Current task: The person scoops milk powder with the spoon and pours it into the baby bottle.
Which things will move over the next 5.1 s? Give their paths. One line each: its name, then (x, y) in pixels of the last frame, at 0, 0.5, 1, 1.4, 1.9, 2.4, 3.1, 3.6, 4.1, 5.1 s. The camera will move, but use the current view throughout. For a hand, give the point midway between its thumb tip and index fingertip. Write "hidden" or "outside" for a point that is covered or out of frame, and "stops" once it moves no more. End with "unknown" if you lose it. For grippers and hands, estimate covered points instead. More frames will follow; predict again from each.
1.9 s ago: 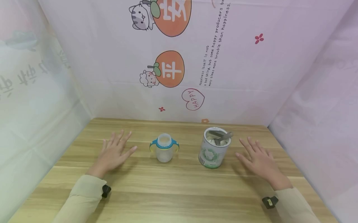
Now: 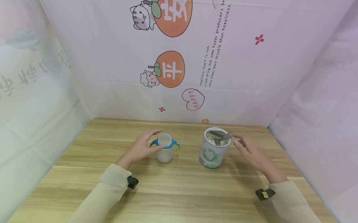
metal measuring spoon: (224, 138) (224, 138) (224, 138) (224, 138) (224, 138) (223, 138) (223, 138) (222, 137) (219, 137) (215, 140)
left hand: (167, 138) (176, 135) (189, 133) (200, 134) (211, 138) (215, 137) (221, 140) stops
right hand: (238, 138) (236, 137) (236, 135) (236, 133) (234, 132) (233, 132) (230, 132) (227, 134) (224, 138) (219, 140)

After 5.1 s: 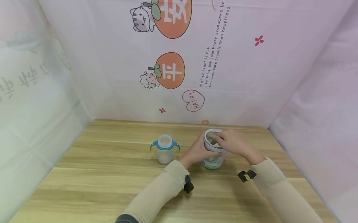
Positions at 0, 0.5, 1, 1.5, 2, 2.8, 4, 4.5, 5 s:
metal measuring spoon: (215, 141) (218, 139) (220, 138) (222, 137) (223, 135) (223, 131) (208, 130) (199, 129) (189, 129)
left hand: (221, 142) (221, 142) (221, 142) (221, 142) (221, 141) (215, 138) (199, 130) (190, 128) (180, 128)
right hand: (220, 141) (223, 137) (227, 135) (232, 135) (236, 133) (237, 130) (222, 128) (211, 128) (201, 128)

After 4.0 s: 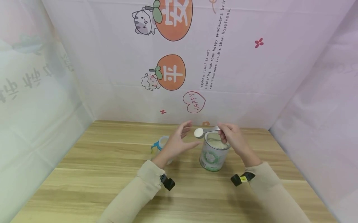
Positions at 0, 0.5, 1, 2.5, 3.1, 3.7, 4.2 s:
metal measuring spoon: (209, 131) (199, 130) (189, 131) (176, 134) (173, 138) (173, 142) (172, 142)
left hand: (199, 131) (190, 129) (180, 129) (171, 144) stops
right hand: (222, 129) (212, 129) (202, 129) (186, 135) (182, 139) (179, 144) (181, 148)

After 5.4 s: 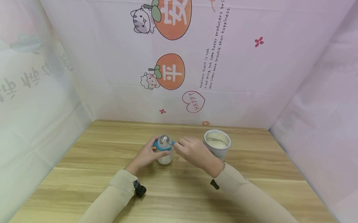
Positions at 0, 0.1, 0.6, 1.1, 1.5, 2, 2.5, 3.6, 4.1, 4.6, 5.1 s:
metal measuring spoon: (171, 142) (171, 142) (172, 141) (173, 138) (175, 134) (179, 133) (184, 133) (206, 131) (218, 133) (224, 135) (225, 137)
left hand: (171, 144) (170, 144) (170, 144) (170, 145) (170, 144) (171, 144) (173, 142) (188, 137) (202, 139) (211, 140) (215, 140)
right hand: (181, 148) (181, 147) (180, 145) (182, 141) (186, 136) (191, 134) (196, 134) (218, 132) (230, 134) (235, 133) (234, 136)

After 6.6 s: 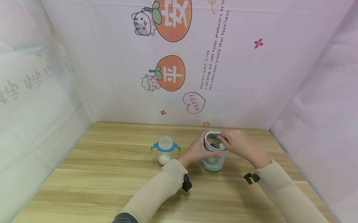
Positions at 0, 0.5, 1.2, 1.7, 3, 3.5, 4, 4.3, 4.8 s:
metal measuring spoon: (218, 140) (216, 144) (216, 143) (218, 141) (222, 138) (223, 138) (224, 136) stops
right hand: (224, 141) (222, 145) (222, 143) (226, 141) (230, 134) (233, 134) (236, 134) (237, 134) (238, 133)

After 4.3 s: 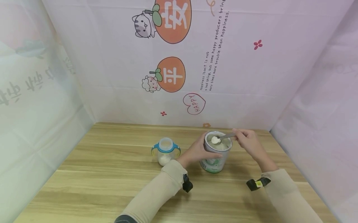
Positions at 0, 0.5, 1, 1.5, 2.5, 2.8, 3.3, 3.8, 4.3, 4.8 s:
metal measuring spoon: (225, 137) (225, 135) (224, 132) (219, 131) (202, 130) (196, 131) (188, 130) (180, 131) (177, 133) (174, 135)
left hand: (222, 144) (219, 141) (215, 138) (212, 134) (194, 131) (188, 131) (178, 134) (173, 140) (172, 146) (172, 146)
right hand: (237, 135) (238, 133) (238, 130) (233, 129) (214, 127) (208, 127) (200, 128) (192, 129) (187, 131) (184, 134)

